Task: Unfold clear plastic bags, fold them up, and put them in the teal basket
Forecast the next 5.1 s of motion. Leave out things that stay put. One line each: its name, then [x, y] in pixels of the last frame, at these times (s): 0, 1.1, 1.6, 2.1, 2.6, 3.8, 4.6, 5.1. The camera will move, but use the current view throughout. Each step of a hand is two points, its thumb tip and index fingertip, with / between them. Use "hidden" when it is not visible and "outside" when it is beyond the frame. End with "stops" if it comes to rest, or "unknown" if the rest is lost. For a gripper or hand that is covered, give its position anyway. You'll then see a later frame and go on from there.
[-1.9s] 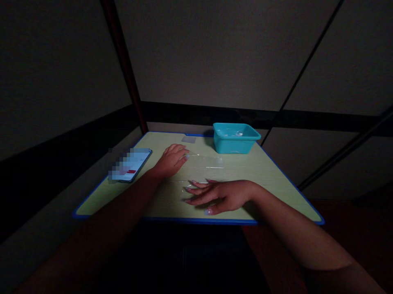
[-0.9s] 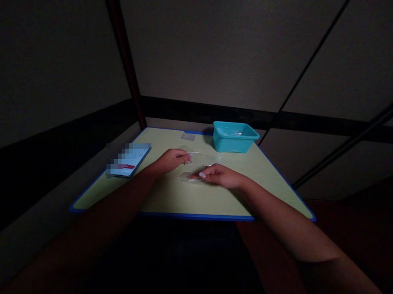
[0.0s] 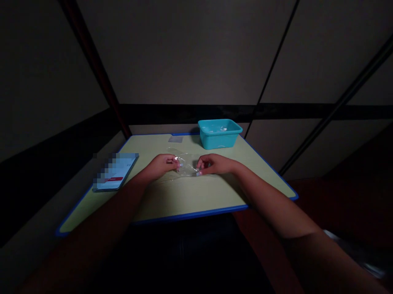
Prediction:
clear plastic bag: [187, 165] [189, 166] [185, 165] [184, 165] [188, 164] [184, 164] [179, 167] [182, 169]
left hand: [181, 166]/[179, 167] [180, 167]/[174, 169] [179, 167]/[173, 170] [182, 164]/[183, 158] [186, 173]/[191, 161] [186, 173]/[185, 158] [164, 155]/[165, 146] [175, 179]/[175, 155]
right hand: [199, 176]/[198, 170] [208, 172]/[209, 172] [191, 187]/[181, 168] [190, 197]/[182, 175] [202, 160]/[200, 144] [191, 173]/[188, 157] [196, 169]/[193, 154] unknown

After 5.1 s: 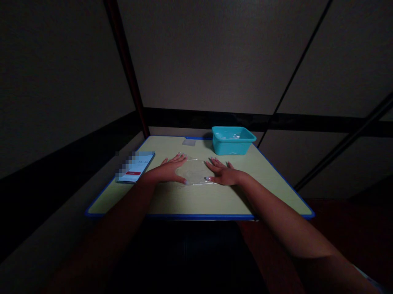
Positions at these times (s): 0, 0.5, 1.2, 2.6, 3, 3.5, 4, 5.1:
clear plastic bag: [193, 171] [193, 172] [192, 176] [190, 177] [190, 177] [190, 178] stops
left hand: [186, 180]/[187, 157] [193, 176]/[192, 159] [186, 163]/[186, 157] [182, 159]/[181, 154] [180, 160]/[181, 155] [181, 161]/[180, 155] [181, 161]/[180, 155] [178, 157]/[179, 157]

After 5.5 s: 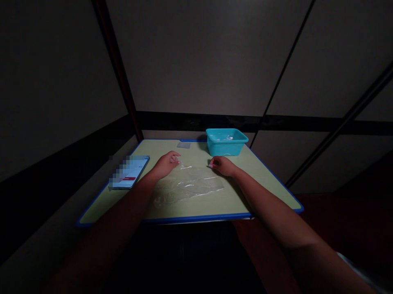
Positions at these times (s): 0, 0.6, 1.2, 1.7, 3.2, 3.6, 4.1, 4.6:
left hand: [180, 162]/[180, 157] [178, 164]/[178, 160] [178, 169]/[177, 169] [172, 172]/[174, 172] [176, 176]/[177, 178] [176, 181]/[175, 181] stops
right hand: [210, 166]/[211, 167] [210, 167]/[210, 167] [212, 167]/[212, 168] [214, 168]/[211, 168] [215, 167]/[211, 169] [217, 167]/[212, 170] [220, 165]/[216, 168] [203, 171]/[196, 166]

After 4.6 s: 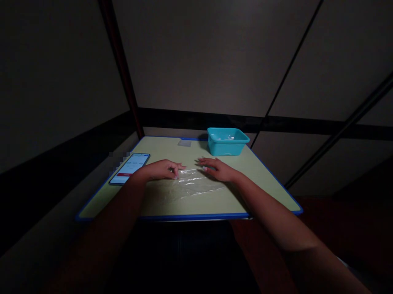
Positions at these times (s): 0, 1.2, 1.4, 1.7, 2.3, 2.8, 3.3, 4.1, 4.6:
left hand: [176, 178]/[176, 179] [197, 183]/[200, 171] [189, 171]/[190, 166] [173, 170]/[178, 170] [164, 166]/[169, 167] [204, 184]/[205, 167] [204, 186]/[193, 169] [173, 165]/[172, 167] [173, 166]/[164, 172]
right hand: [204, 170]/[197, 165] [201, 187]/[193, 168] stops

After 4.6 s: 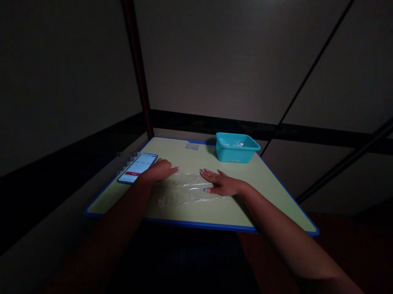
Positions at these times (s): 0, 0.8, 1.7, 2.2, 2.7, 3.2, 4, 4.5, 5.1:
clear plastic bag: [190, 188] [189, 189] [189, 188] [190, 188] [190, 188] [193, 188] [195, 186] stops
left hand: [180, 168]/[170, 173] [173, 174]/[167, 177] [211, 192]/[208, 173] [203, 179]/[195, 164] [209, 191]/[202, 172] [206, 182]/[203, 168] [190, 180]/[189, 169] [221, 190]/[208, 174] [193, 187]/[181, 173]

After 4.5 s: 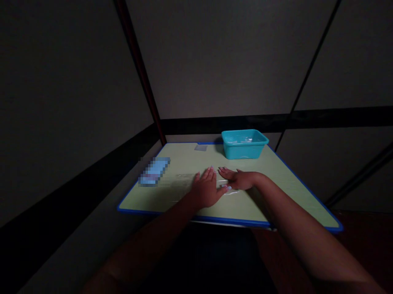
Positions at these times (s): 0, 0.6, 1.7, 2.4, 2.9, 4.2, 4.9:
left hand: [227, 187]/[215, 172] [201, 185]/[191, 173] [193, 194]/[191, 178] [193, 173]/[195, 165] [197, 170]/[194, 169] [193, 168]/[191, 168] [190, 169]/[188, 169]
right hand: [223, 189]/[217, 171] [222, 188]/[216, 171] [218, 191]/[216, 167] [216, 184]/[215, 167] [228, 166]/[232, 167] [230, 168]/[231, 168] [230, 170]/[233, 171]

